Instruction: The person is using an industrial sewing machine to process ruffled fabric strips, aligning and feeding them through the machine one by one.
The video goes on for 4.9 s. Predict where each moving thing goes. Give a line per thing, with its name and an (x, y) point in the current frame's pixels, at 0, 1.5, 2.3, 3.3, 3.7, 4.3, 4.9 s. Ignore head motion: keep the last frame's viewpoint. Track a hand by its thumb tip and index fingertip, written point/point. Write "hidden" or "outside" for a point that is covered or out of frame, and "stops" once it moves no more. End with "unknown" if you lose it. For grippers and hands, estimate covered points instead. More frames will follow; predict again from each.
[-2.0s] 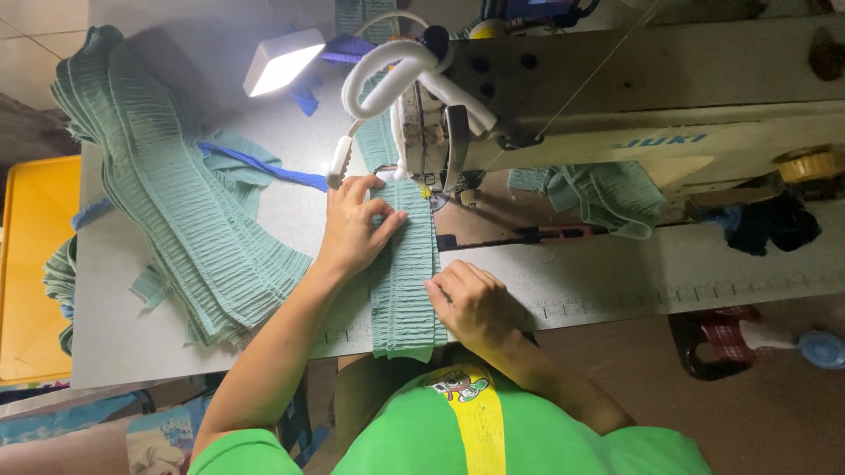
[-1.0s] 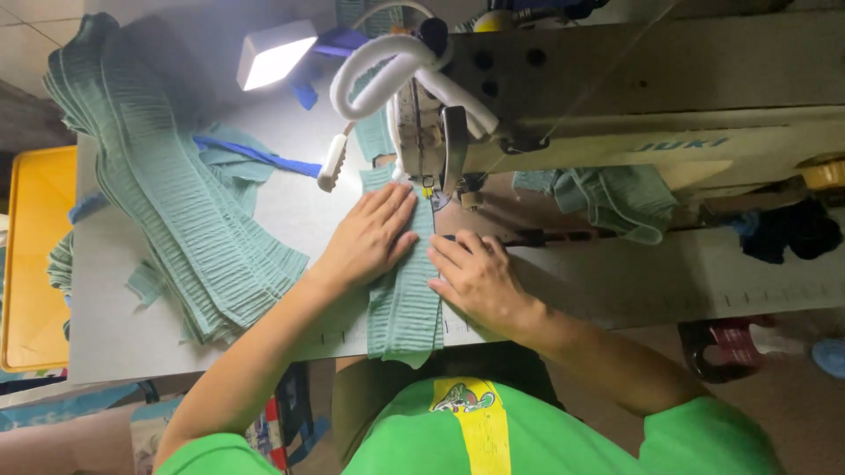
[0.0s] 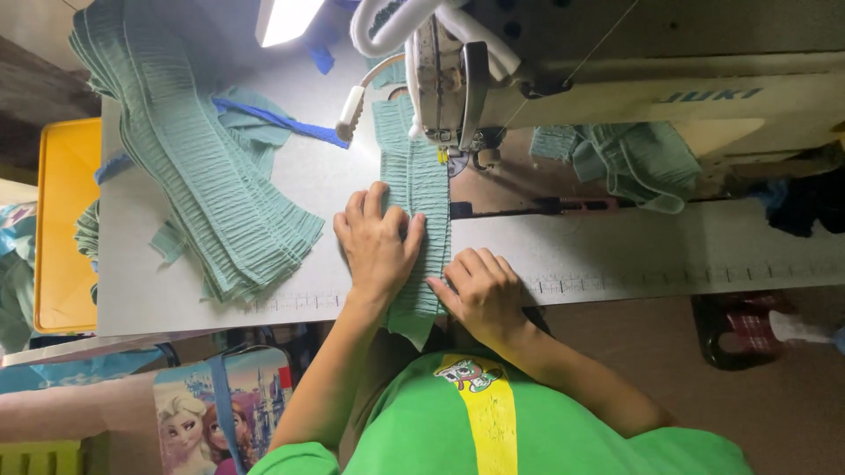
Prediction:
teal ruffled fabric strip: (422, 240) (417, 211) (428, 278) (422, 289) (422, 287) (404, 303) (409, 270)
left hand: (419, 214)/(402, 225) (418, 331)/(445, 335) (452, 423)/(461, 413) (457, 452)/(463, 454) (457, 456)/(463, 462) (377, 449)/(379, 434) (377, 455)/(388, 441)
right hand: (429, 281)/(450, 278) (450, 322)/(457, 294) (467, 432)/(469, 422) (465, 442)/(465, 436) (474, 426)/(473, 431) (348, 398)/(352, 386) (433, 262)/(427, 259)

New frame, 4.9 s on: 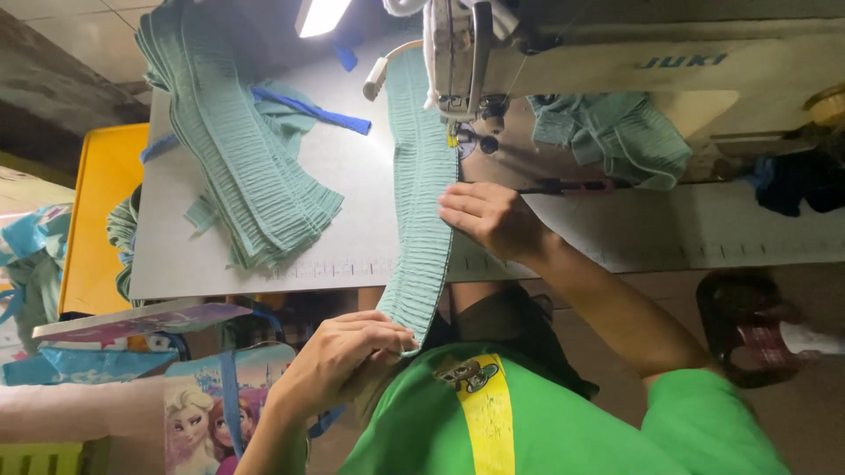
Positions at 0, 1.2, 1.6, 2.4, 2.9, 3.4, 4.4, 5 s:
teal ruffled fabric strip: (425, 205) (420, 125) (415, 95) (423, 127) (419, 103) (416, 92) (409, 78) (409, 78)
left hand: (394, 351)/(404, 345) (439, 169)/(430, 167) (438, 147)/(429, 145) (441, 237)/(446, 234) (441, 180)/(434, 176) (442, 180)/(440, 180) (324, 144)/(325, 150) (291, 232)/(274, 221)
right hand: (445, 215)/(440, 209) (467, 191)/(451, 178) (470, 155)/(458, 149) (444, 205)/(453, 184) (447, 184)/(450, 159) (450, 178)/(447, 180) (429, 233)/(417, 225) (354, 233)/(343, 229)

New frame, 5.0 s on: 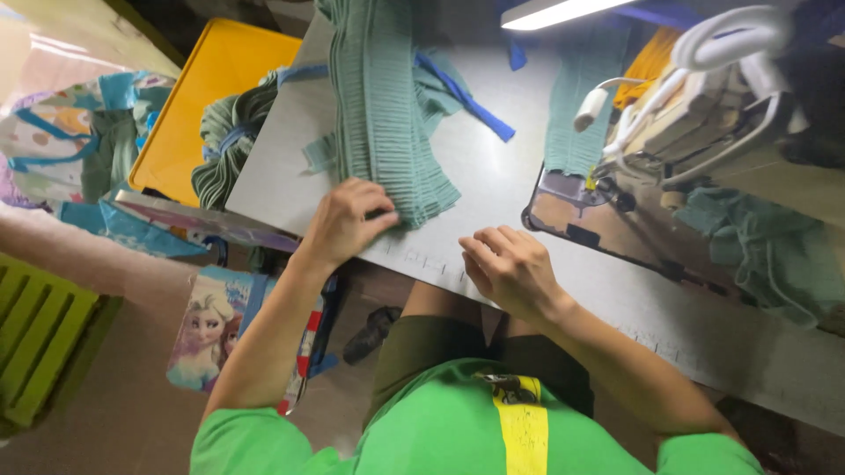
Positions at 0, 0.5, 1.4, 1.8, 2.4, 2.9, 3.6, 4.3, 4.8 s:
teal ruffled fabric strip: (383, 106) (373, 95) (512, 287) (550, 286) (543, 270) (544, 268) (528, 275) (540, 279) (533, 262)
left hand: (403, 225)/(393, 208) (367, 163)/(364, 176) (499, 170)/(505, 178) (586, 240)/(587, 224) (581, 231)/(579, 214) (575, 226)/(582, 223) (573, 201)/(570, 198) (581, 194)/(576, 194) (585, 192)/(569, 164)
right hand: (469, 255)/(463, 248) (438, 231)/(429, 230) (531, 416)/(533, 415) (542, 357)/(553, 357) (543, 304)/(546, 307) (542, 298)/(549, 306) (561, 252)/(557, 236) (522, 350)/(509, 334) (550, 319)/(544, 297)

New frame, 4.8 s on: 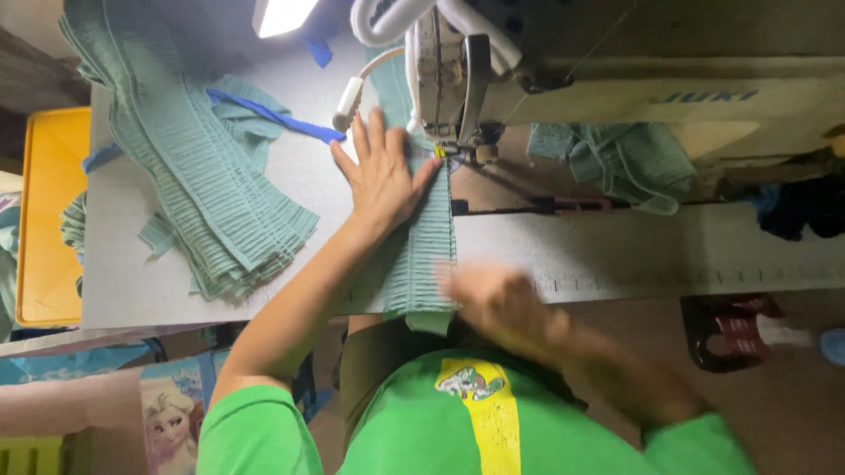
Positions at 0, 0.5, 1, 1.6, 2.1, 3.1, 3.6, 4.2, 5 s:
teal ruffled fabric strip: (420, 251) (418, 250) (418, 244) (425, 244) (425, 240) (407, 231) (413, 216) (412, 230) (413, 227)
left hand: (433, 166)/(407, 145) (428, 143)/(403, 107) (414, 180)/(397, 183) (421, 210)/(405, 220) (416, 214)/(406, 221) (422, 147)/(422, 118) (412, 228)/(395, 235) (398, 234)/(388, 241) (424, 214)/(429, 173)
right hand: (439, 308)/(429, 287) (432, 224)/(437, 178) (432, 251)/(449, 232) (440, 259)/(452, 265) (451, 260)/(459, 271) (430, 231)/(432, 198) (445, 338)/(441, 312) (440, 364)/(436, 345) (428, 264)/(434, 218)

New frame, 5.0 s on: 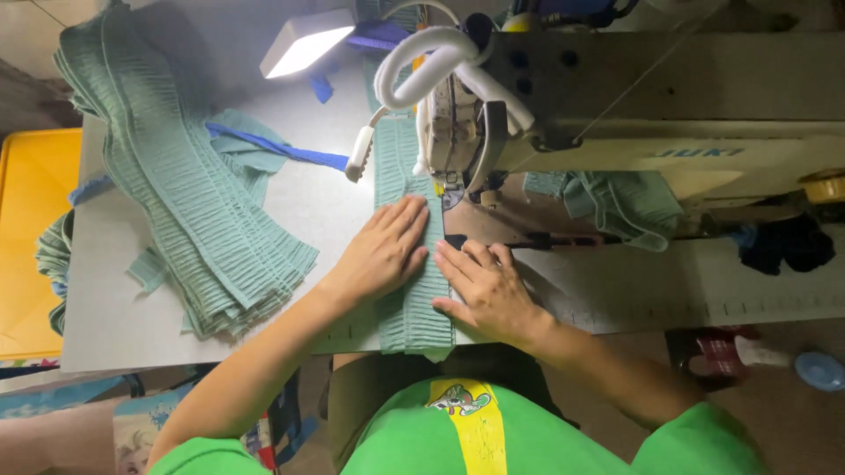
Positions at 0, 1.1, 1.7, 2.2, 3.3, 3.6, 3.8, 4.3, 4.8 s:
teal ruffled fabric strip: (416, 264) (412, 238) (425, 269) (433, 298) (433, 314) (435, 318) (436, 322) stops
left hand: (427, 250)/(431, 210) (428, 356)/(461, 352) (462, 426)/(461, 416) (454, 457)/(457, 449) outside outside outside outside outside
right hand: (432, 302)/(437, 255) (441, 346)/(438, 333) (458, 390)/(454, 379) (475, 460)/(485, 449) outside outside outside outside outside

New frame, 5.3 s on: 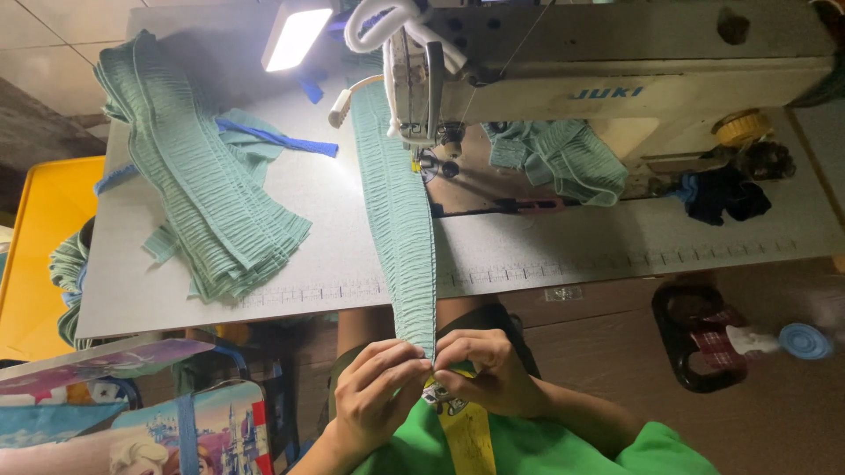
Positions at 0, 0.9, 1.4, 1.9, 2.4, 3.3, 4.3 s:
teal ruffled fabric strip: (403, 224) (398, 221) (377, 211) (378, 206) (379, 203) (382, 197) (385, 210)
left hand: (427, 369)/(427, 366) (410, 359)/(416, 356) (334, 342)/(345, 342) (336, 331)/(346, 331) (331, 322)/(338, 314) (335, 311)/(340, 307) (283, 292)/(288, 282)
right hand: (435, 375)/(438, 373) (426, 365)/(424, 361) (420, 266)/(421, 271) (404, 233)/(406, 221) stops

